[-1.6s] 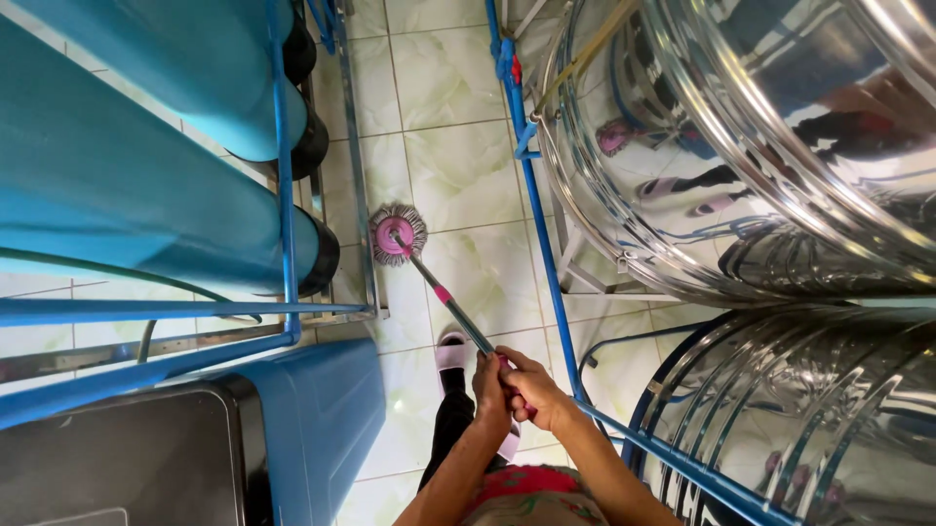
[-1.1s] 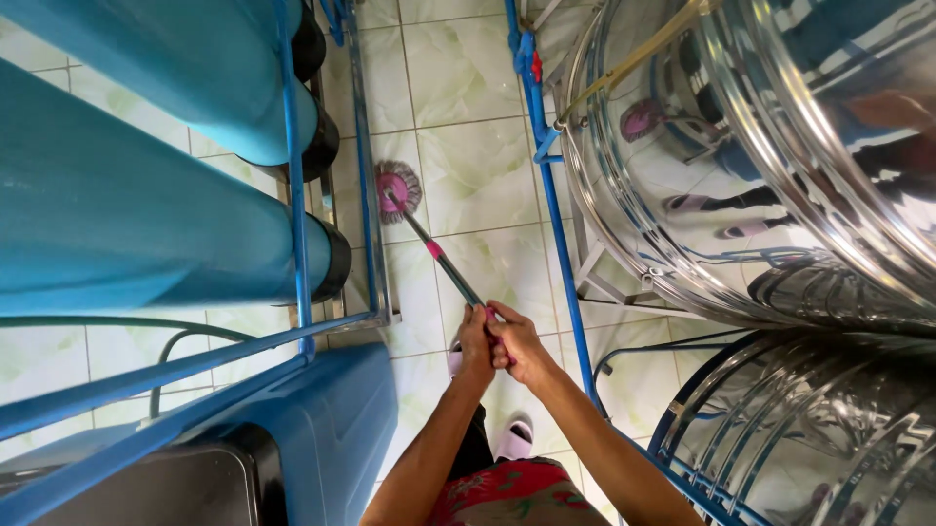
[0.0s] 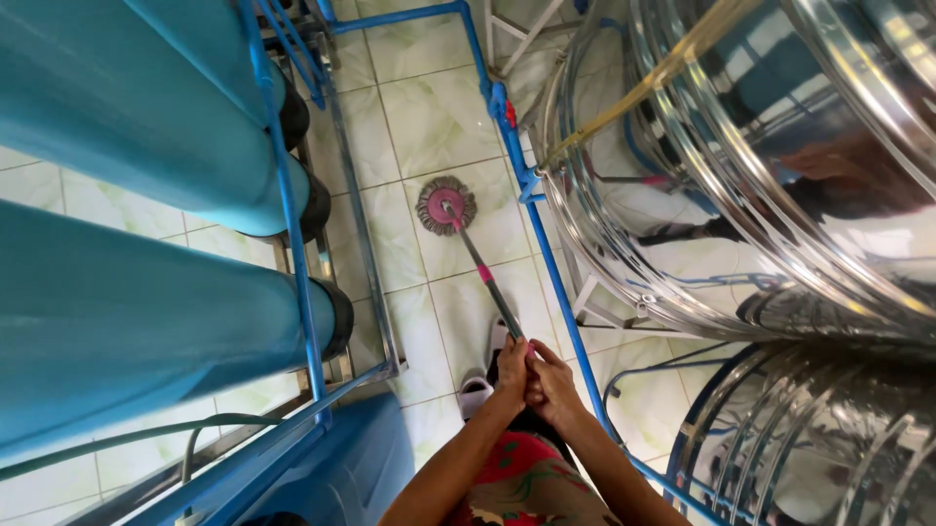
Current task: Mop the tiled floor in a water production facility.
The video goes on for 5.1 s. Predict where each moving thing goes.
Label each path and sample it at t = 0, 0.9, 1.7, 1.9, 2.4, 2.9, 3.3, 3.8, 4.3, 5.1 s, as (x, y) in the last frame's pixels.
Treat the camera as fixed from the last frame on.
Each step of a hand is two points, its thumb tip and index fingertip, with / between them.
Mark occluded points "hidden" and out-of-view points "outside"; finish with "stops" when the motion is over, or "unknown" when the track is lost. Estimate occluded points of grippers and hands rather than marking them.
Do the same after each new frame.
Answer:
pink spin mop: (484, 273) (420, 262) (424, 289) (452, 313) (568, 350) (523, 252) (524, 291) (536, 376) (478, 382) (468, 394)
left hand: (520, 339)/(523, 333) (456, 313)/(455, 305) (455, 336)/(459, 331) (490, 363)/(486, 352) (594, 429)/(574, 406) (533, 310)/(523, 296) (541, 354)/(528, 338) (587, 454)/(564, 432) (525, 442)/(512, 425) (508, 444)/(526, 457)
right hand: (529, 358)/(528, 341) (456, 324)/(456, 310) (456, 360)/(455, 340) (497, 395)/(496, 371) (608, 456)/(596, 444) (539, 323)/(532, 322) (546, 375)/(540, 370) (601, 479)/(589, 459) (536, 461)/(530, 443) (521, 486)/(515, 465)

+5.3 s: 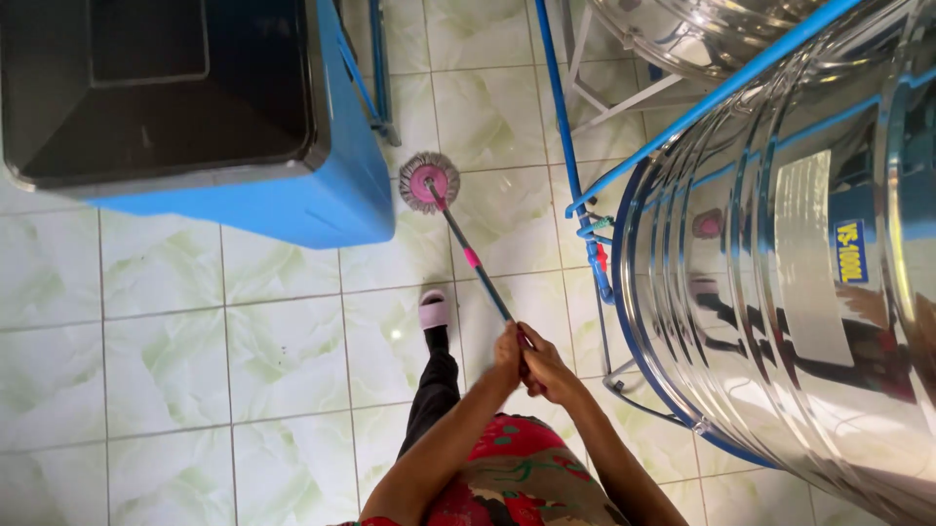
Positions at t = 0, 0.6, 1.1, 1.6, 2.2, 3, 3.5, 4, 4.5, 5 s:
pink spin mop: (471, 257) (473, 279) (480, 337) (471, 412) (415, 405) (276, 401) (205, 354) (184, 345) (211, 385) (226, 452)
left hand: (508, 321)/(526, 332) (511, 318)/(519, 328) (524, 383)/(525, 385) (525, 438)/(529, 436) (492, 441)/(514, 440) (338, 427)/(337, 405) (251, 393)/(264, 386) (226, 383)/(234, 383) (245, 440)/(251, 423) (259, 517)/(268, 494)
right hand: (526, 351)/(521, 325) (523, 340)/(518, 328) (540, 439)/(532, 404) (575, 517)/(547, 478) (510, 467)/(493, 435) (333, 453)/(329, 443) (238, 421)/(237, 411) (212, 406)/(211, 392) (226, 467)/(227, 463) outside

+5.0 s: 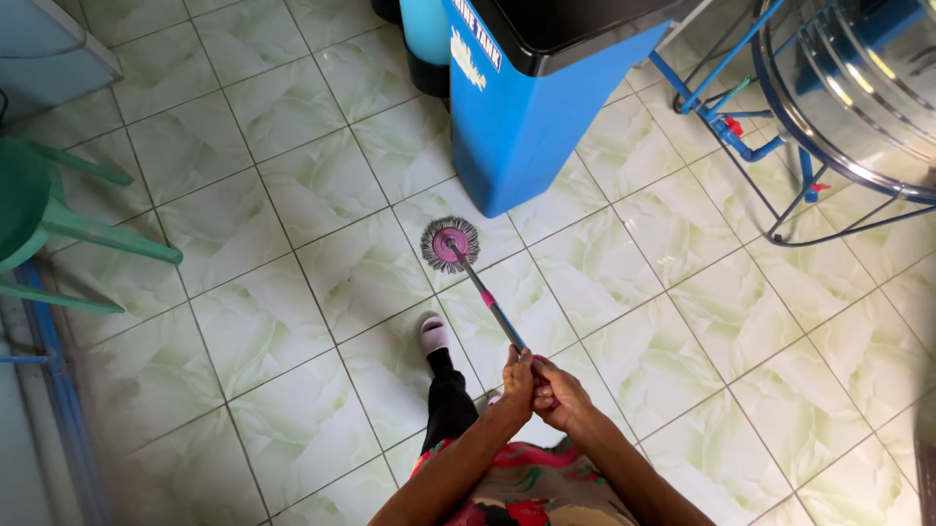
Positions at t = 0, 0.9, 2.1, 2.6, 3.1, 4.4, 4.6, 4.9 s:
pink spin mop: (487, 298) (456, 184) (461, 227) (428, 167) (421, 182) (351, 175) (336, 175) (354, 144)
left hand: (527, 351)/(515, 346) (479, 236)/(478, 236) (494, 279)/(483, 276) (452, 214)/(447, 211) (447, 239)/(444, 232) (318, 234)/(326, 230) (308, 238)/(308, 233) (328, 210)/(328, 203)
right hand: (537, 362)/(534, 359) (483, 241)/(481, 238) (502, 282)/(497, 279) (455, 220)/(454, 221) (447, 238)/(442, 236) (324, 227)/(335, 227) (308, 224)/(313, 227) (325, 193)/(327, 191)

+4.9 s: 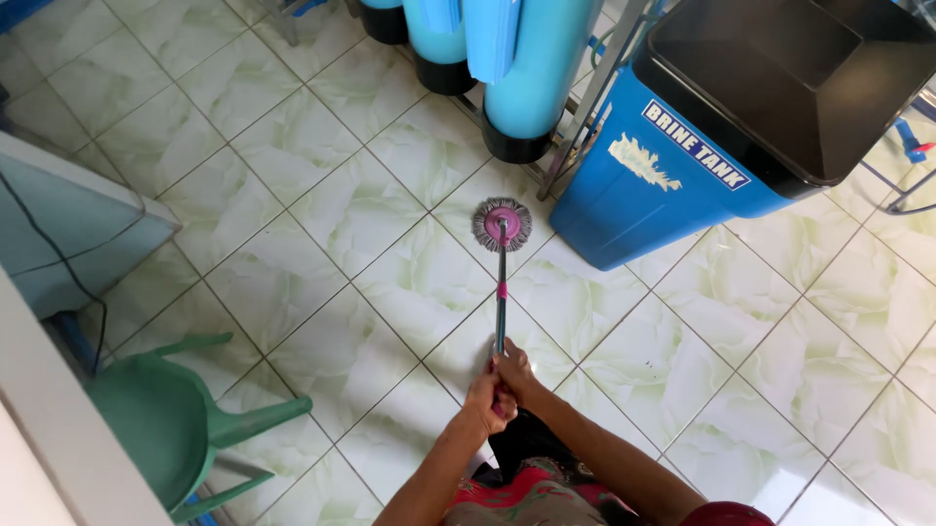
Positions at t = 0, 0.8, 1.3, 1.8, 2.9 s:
pink spin mop: (502, 291) (471, 280) (441, 307) (444, 242) (439, 152)
left hand: (501, 371)/(499, 364) (467, 356)/(472, 349) (450, 374)/(457, 374) (451, 309)/(458, 304) (441, 215)/(448, 227)
right hand: (497, 357)/(496, 353) (467, 342)/(467, 333) (454, 369)/(454, 382) (456, 301)/(449, 298) (454, 206)/(454, 209)

